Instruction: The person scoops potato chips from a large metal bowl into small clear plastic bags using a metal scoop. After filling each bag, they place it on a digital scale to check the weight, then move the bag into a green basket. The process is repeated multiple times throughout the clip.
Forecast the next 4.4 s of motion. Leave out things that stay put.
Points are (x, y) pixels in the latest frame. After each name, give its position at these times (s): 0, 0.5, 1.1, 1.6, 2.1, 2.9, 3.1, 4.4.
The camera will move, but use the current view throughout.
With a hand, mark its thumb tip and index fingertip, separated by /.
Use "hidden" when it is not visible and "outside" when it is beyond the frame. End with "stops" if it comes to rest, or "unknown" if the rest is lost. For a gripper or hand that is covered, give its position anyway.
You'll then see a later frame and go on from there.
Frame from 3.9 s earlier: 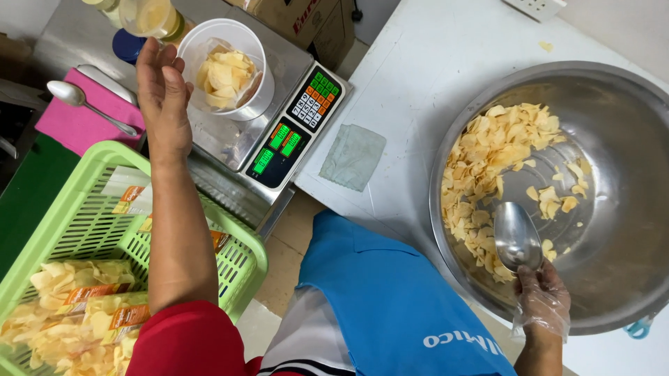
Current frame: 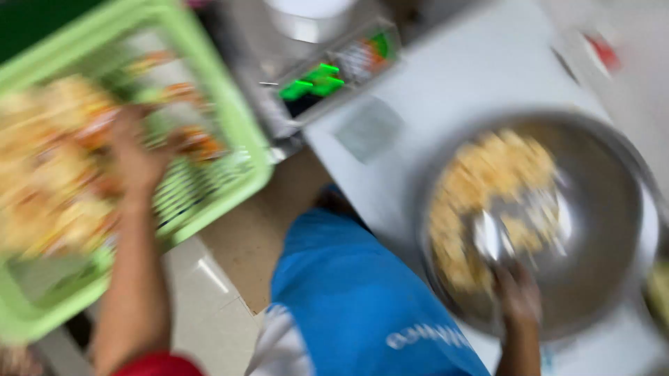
metal scoop: (491, 238) (563, 271) (494, 211) (480, 236) (602, 286) (537, 251) (530, 246) hidden
clear chip bag with orange label: (193, 143) (295, 176) (464, 230) (492, 238) (514, 227) (510, 232) (501, 237) (454, 217)
right hand: (495, 275)/(494, 261) (562, 292)/(567, 286) (502, 218)/(502, 209) (480, 252)/(485, 229) (633, 321)/(628, 290) (562, 279)/(551, 262) (545, 263)/(547, 256) unknown

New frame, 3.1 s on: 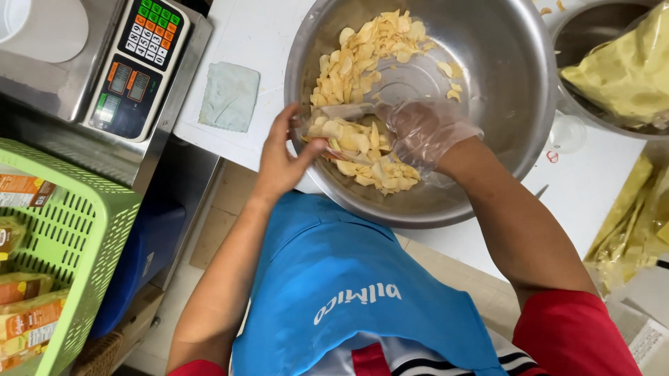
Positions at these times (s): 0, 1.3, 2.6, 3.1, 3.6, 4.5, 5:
metal scoop: (366, 125) hidden (407, 141) (361, 132) (432, 71) (347, 155) (425, 133)
clear chip bag with orange label: (337, 134) (304, 138) (272, 142) (338, 149) (306, 160) (243, 157) (283, 142)
left hand: (332, 147)/(303, 106) (236, 137)/(270, 126) (214, 134)/(257, 119) (276, 127)/(327, 128) (254, 130)/(289, 128) (208, 139)/(252, 120) (241, 129)/(269, 125)

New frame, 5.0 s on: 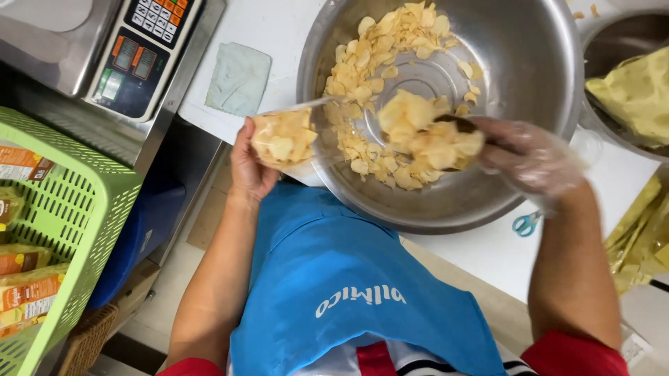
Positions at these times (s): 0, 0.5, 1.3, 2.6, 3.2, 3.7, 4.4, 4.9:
metal scoop: (439, 141) (404, 120) (381, 111) (355, 60) (343, 51) (434, 187) (473, 61) (423, 98)
clear chip bag with orange label: (291, 137) (343, 128) (326, 135) (317, 137) (312, 123) (281, 67) (287, 65) (292, 68)
left hand: (249, 121)/(277, 118) (291, 117)/(327, 120) (282, 131)/(313, 134) (296, 134)/(288, 86) (298, 138)/(301, 78) (299, 103)/(274, 41) (304, 100)/(269, 49) (315, 103)/(266, 43)
right hand: (482, 157)/(462, 125) (437, 89)/(476, 118) (443, 101)/(465, 127) (348, 95)/(363, 85) (343, 86)/(358, 75) (453, 204)/(454, 205) (475, 85)/(483, 77) (425, 124)/(444, 108)

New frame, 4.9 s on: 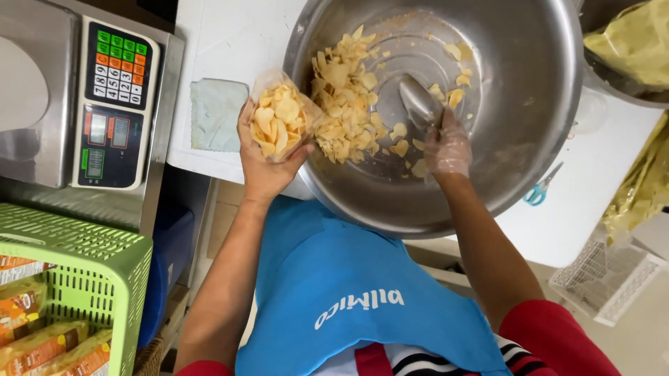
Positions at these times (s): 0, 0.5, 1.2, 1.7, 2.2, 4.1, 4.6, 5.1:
metal scoop: (419, 102) (356, 163) (379, 179) (452, 137) (435, 165) (368, 133) (358, 157) (353, 151)
clear chip bag with orange label: (280, 119) (297, 135) (322, 143) (245, 112) outside outside hidden hidden
left hand: (312, 147)/(248, 100) (306, 162)/(251, 105) (320, 179)/(296, 110) (247, 184)/(218, 106) outside (6, 51)/(27, 37) unknown
right hand: (426, 130)/(442, 109) (364, 178)/(368, 182) (455, 207)/(440, 165) (484, 187)/(503, 141) (450, 201)/(458, 175) (376, 149)/(383, 147) (368, 177)/(373, 161) (373, 168)/(373, 144)

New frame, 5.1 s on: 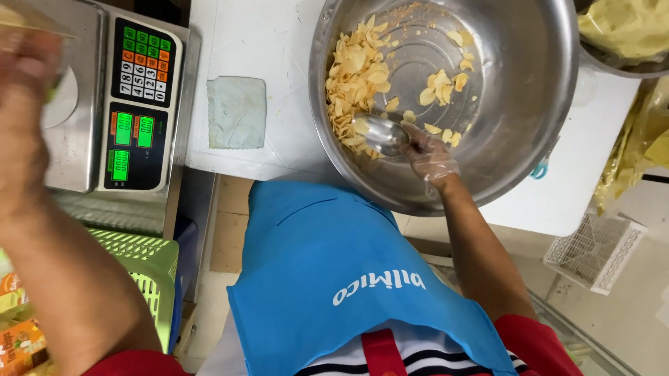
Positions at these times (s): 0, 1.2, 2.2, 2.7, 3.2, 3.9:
metal scoop: (378, 134) (411, 115) (483, 118) (485, 122) (491, 124) (493, 104)
clear chip bag with orange label: hidden (339, 115) outside outside outside outside
right hand: (401, 148)/(398, 126) (466, 133)/(452, 82) (509, 155)/(514, 147) (496, 163)/(496, 141) (499, 164)/(503, 141) (497, 134)/(484, 122)

